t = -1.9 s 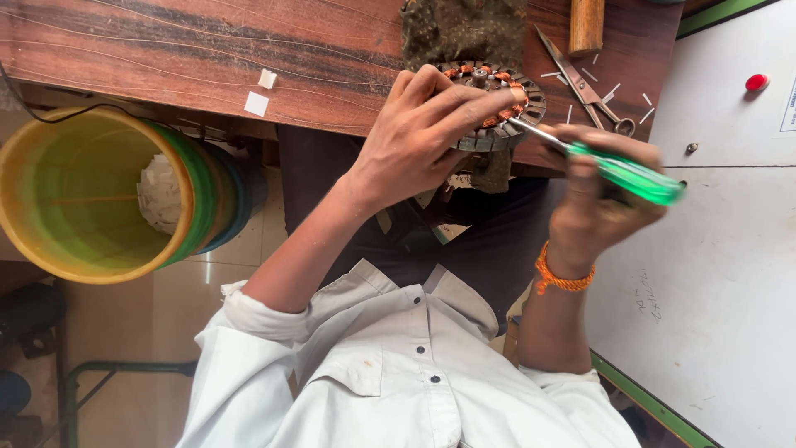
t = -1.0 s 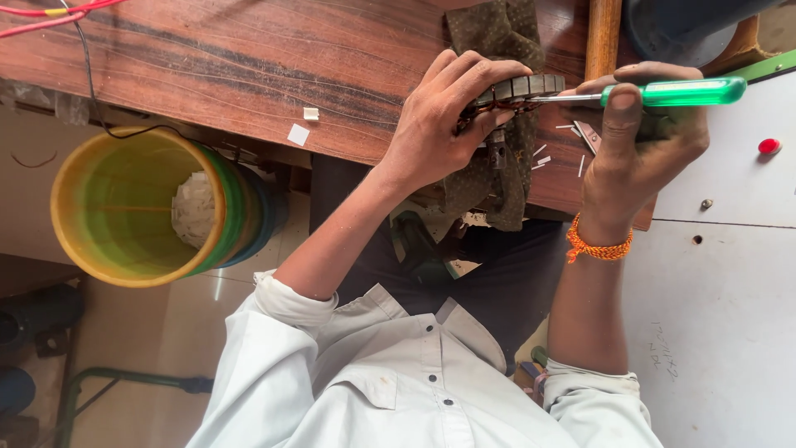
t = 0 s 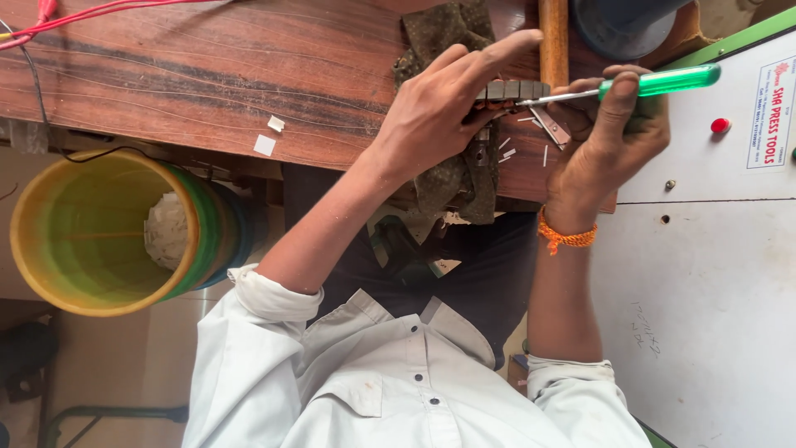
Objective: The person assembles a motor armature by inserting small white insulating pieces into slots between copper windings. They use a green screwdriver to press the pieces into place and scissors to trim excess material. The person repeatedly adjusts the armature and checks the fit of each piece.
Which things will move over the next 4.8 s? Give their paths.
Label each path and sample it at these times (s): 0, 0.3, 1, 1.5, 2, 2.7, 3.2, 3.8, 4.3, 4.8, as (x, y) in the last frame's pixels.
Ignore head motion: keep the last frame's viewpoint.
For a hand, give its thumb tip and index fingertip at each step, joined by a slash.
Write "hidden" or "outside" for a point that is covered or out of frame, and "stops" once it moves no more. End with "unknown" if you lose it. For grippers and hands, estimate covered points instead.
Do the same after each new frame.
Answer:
copper-wound motor armature: (502, 98) (503, 100) (490, 107) (476, 108) (481, 113) (464, 112) (471, 106) (454, 99) (443, 109) (459, 113)
green-handled screwdriver: (616, 88) (619, 97) (599, 91) (574, 95) (574, 127) (576, 112) (568, 127) (510, 42) stops
left hand: (502, 112)/(527, 29) (497, 111)/(526, 29) (492, 124)/(506, 78) (476, 125)/(504, 57) (479, 126)/(490, 86) (458, 125)/(470, 90) (456, 120)/(482, 77) (442, 110)/(453, 73) (437, 126)/(460, 59) (446, 124)/(464, 89)
right hand: (626, 82)/(607, 75) (627, 93)/(612, 80) (587, 88)/(581, 70) (565, 102)/(585, 50) (581, 127)/(580, 106) (564, 107)/(572, 84) (537, 110)/(551, 99) (532, 71)/(536, 65) (466, 124)/(460, 114) (479, 142)/(480, 132)

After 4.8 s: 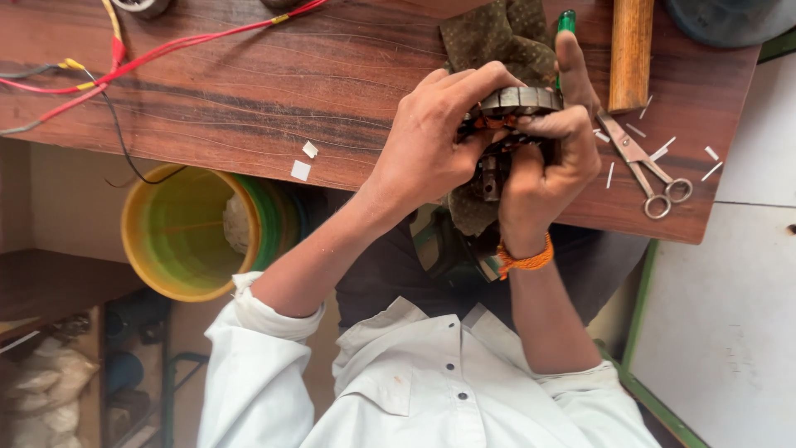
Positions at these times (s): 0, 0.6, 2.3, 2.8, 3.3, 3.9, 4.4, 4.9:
copper-wound motor armature: (507, 115) (484, 104) (448, 179) (456, 155) (467, 120) stops
metal scissors: (632, 152) (632, 152) (632, 152) (632, 152) (632, 152) (632, 152) (632, 152) (623, 169)
small white insulating piece: hidden hidden hidden hidden hidden (525, 264) (518, 270) (597, 239)
left hand: (490, 129)/(509, 92) (486, 110)/(491, 62) (360, 149)/(364, 155) unknown
right hand: (532, 144)/(532, 135) (497, 101)/(516, 109) (567, 269)/(553, 254) unknown

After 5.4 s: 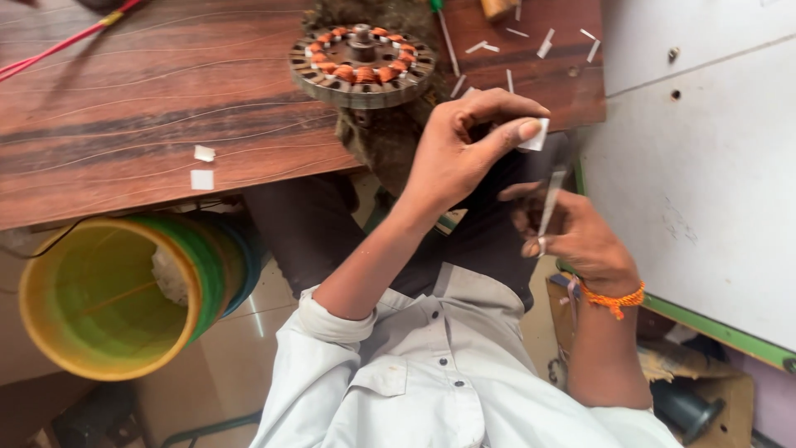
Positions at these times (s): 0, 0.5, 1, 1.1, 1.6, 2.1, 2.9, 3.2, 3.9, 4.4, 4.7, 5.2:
metal scissors: (550, 202) (532, 186) (533, 186) (532, 185) (523, 188) (590, 185) (644, 165) (643, 175) (525, 174) (511, 198) (512, 191) (516, 191)
small white insulating piece: (535, 134) (532, 145) (532, 150) (528, 148) (516, 149) (503, 128) (566, 182) (565, 179) (507, 148) stops
left hand: (533, 127)/(541, 115) (534, 136)/(530, 129) (532, 137)/(528, 135) (530, 137)/(523, 134) (516, 133)/(514, 137) (500, 117)/(511, 111) (568, 194)/(578, 163) (571, 192)/(577, 167) (498, 142)/(506, 131) stops
right hand: (523, 252)/(508, 200) (510, 285)/(492, 219) (520, 288)/(498, 224) (520, 288)/(498, 224) (517, 281)/(502, 239) (547, 262)/(531, 226) (569, 189)/(588, 166) (558, 184)/(585, 163) (489, 259)/(478, 211) (497, 296)/(472, 231) (499, 289)/(475, 233) (499, 289)/(479, 231)

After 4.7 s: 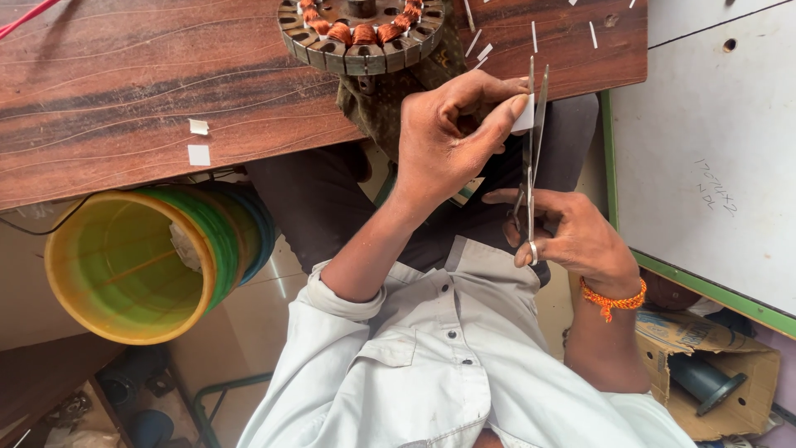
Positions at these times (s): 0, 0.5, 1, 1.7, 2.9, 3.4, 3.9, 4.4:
metal scissors: (531, 162) (535, 162) (531, 160) (643, 118) (529, 170) (583, 142) outside (613, 46)
small white insulating piece: (524, 113) (528, 114) (523, 109) (529, 79) (521, 118) (534, 96) (470, 130) (428, 166)
left hand: (518, 103)/(523, 94) (523, 103)/(527, 95) (518, 96)/(523, 87) (506, 81)/(512, 71) (521, 104)/(522, 109) (524, 84)/(530, 82) (464, 124)/(464, 115) (418, 165)/(417, 160)
right hand: (514, 263)/(491, 204) (514, 263)/(495, 202) (517, 254)/(506, 214) (568, 221)/(548, 182) (523, 252)/(511, 217) (542, 231)/(537, 195) (601, 34)/(616, 9) (431, 168)/(436, 152)

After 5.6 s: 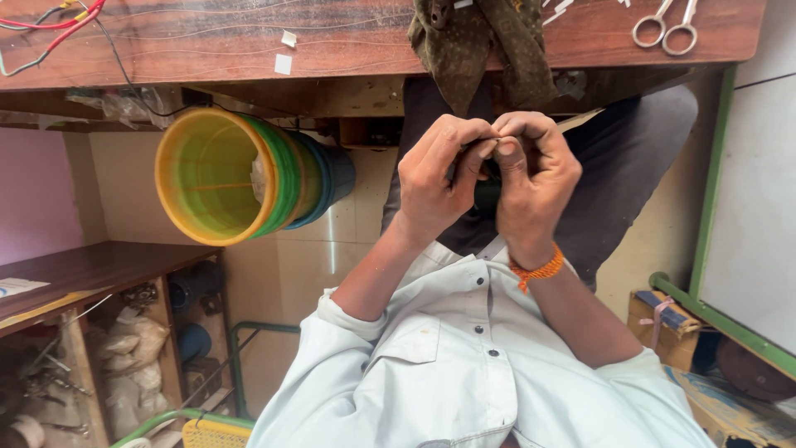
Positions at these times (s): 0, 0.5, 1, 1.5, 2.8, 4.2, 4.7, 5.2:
copper-wound motor armature: (442, 6) (442, 6) (442, 6) (442, 6) (442, 6) (442, 6) outside outside
small white insulating piece: (496, 139) (539, 134) (511, 126) (504, 141) (495, 139) (784, 88) (731, 75) outside
left hand: (493, 141)/(491, 129) (528, 139)/(535, 118) (500, 129)/(501, 118) (494, 139)/(498, 133) (484, 147)/(486, 123) (457, 26)/outside outside outside
right hand: (498, 136)/(500, 135) (551, 138)/(564, 103) (517, 123)/(524, 116) (501, 139)/(514, 137) (500, 136)/(509, 130) (774, 98)/(774, 84) (742, 78)/(732, 75) outside

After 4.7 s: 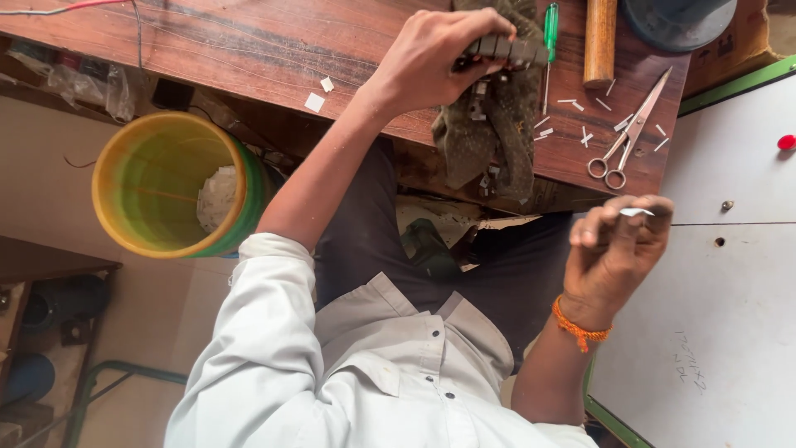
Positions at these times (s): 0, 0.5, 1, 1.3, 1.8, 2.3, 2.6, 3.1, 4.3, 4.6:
copper-wound motor armature: (500, 55) (505, 71) (505, 72) (496, 70) (486, 85) (505, 95) (507, 86) (517, 84) (543, 85) (549, 87)
small white insulating piece: (636, 213) (519, 103) (504, 118) (504, 114) (481, 128) (539, 114) (518, 101) (526, 101) (545, 106) (547, 107)
left hand: (514, 62)/(533, 21) (511, 87)/(513, 52) (509, 95)/(512, 62) (507, 103)/(533, 21) (476, 104)/(487, 66) (494, 118)/(498, 86) (492, 113)/(491, 87) (505, 114)/(498, 96) (523, 117)/(506, 103) (519, 117)/(509, 103)
right hand: (643, 217)/(636, 213) (519, 85)/(531, 84) (508, 105)/(520, 104) (505, 101)/(515, 100) (484, 119)/(496, 117) (540, 111)/(554, 109) (524, 103)/(535, 97) (537, 99)/(537, 89) (549, 105)/(560, 105) (551, 109)/(560, 107)

